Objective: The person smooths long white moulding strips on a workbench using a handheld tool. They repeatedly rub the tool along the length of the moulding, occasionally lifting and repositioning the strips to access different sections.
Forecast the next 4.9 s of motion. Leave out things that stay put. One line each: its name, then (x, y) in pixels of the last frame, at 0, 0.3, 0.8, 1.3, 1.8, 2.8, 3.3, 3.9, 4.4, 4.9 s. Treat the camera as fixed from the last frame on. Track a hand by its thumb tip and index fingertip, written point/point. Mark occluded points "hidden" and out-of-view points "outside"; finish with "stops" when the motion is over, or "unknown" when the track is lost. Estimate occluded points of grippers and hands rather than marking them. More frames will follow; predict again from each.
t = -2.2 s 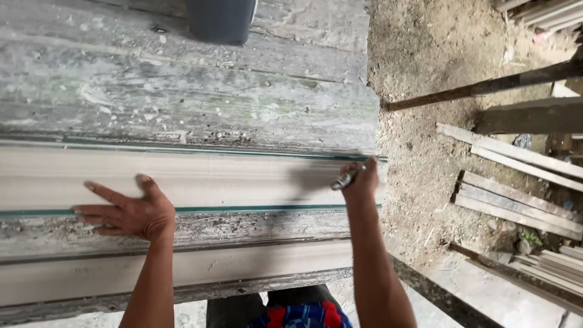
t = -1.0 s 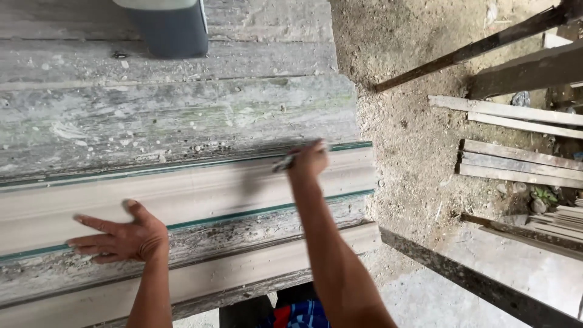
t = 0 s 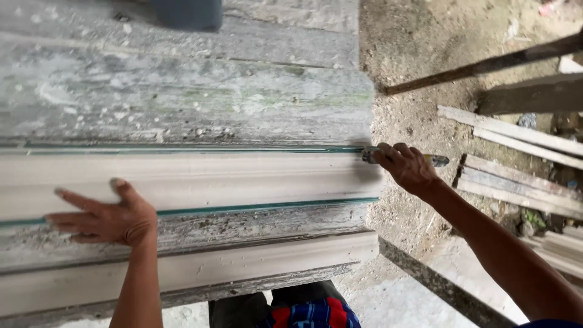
metal hand scraper with yellowish handle: (404, 158) (317, 158) (358, 155) (244, 154) (273, 155) (138, 157) (174, 165) outside (142, 164) outside
left hand: (112, 179)/(56, 192) (109, 182)/(55, 194) (107, 180)/(53, 192) (111, 180)/(51, 193) (112, 180)/(50, 194) (120, 182)/(54, 196) (110, 183)/(60, 194) (25, 241)/(20, 215) outside outside
right hand: (386, 160)/(371, 153) (306, 165)/(286, 151) (343, 159)/(325, 151) (236, 162)/(217, 152) (260, 161)/(245, 151) (132, 180)/(106, 155) (154, 175)/(131, 157) outside (138, 163)/(112, 149) outside

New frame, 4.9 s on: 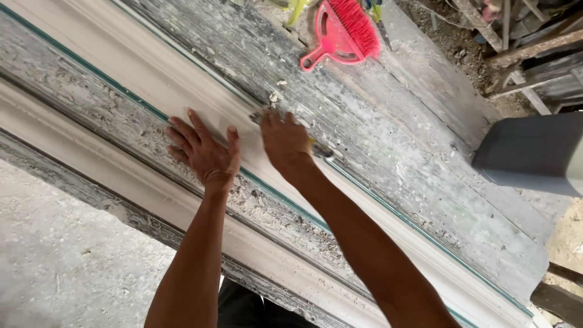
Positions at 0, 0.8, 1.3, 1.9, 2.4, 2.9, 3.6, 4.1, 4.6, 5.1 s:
metal hand scraper with yellowish handle: (292, 136) (278, 124) (307, 149) (211, 75) (306, 154) (274, 125) (217, 89) outside (180, 65) outside
left hand: (233, 123)/(185, 108) (239, 127)/(194, 110) (163, 98)/(136, 88) (86, 14)/(34, 9) (84, 16)/(29, 6) (88, 18)/(29, 8) (88, 19)/(32, 11) (102, 33)/(56, 27) outside outside
right hand: (275, 142)/(273, 115) (252, 119)/(251, 94) (279, 149)/(280, 125) (168, 64)/(166, 33) (292, 151)/(284, 129) (253, 119)/(256, 102) (198, 89)/(209, 78) outside (165, 64)/(183, 55) outside

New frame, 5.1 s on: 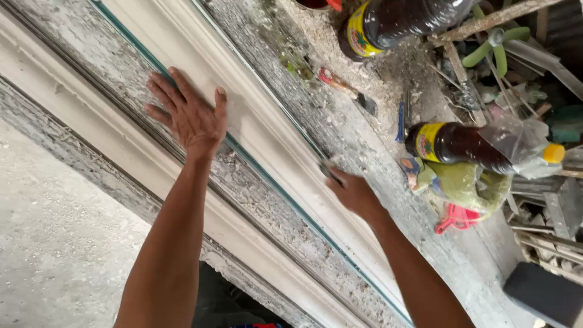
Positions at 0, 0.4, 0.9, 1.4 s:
metal hand scraper with yellowish handle: (338, 180) (248, 70) (354, 200) (193, 12)
left hand: (222, 88)/(172, 70) (229, 93)/(183, 69) (228, 90)/(183, 68) (224, 97)/(191, 82)
right hand: (328, 183)/(329, 168) (236, 73)/(244, 63) (342, 198)/(345, 184) (177, 8)/(191, 3)

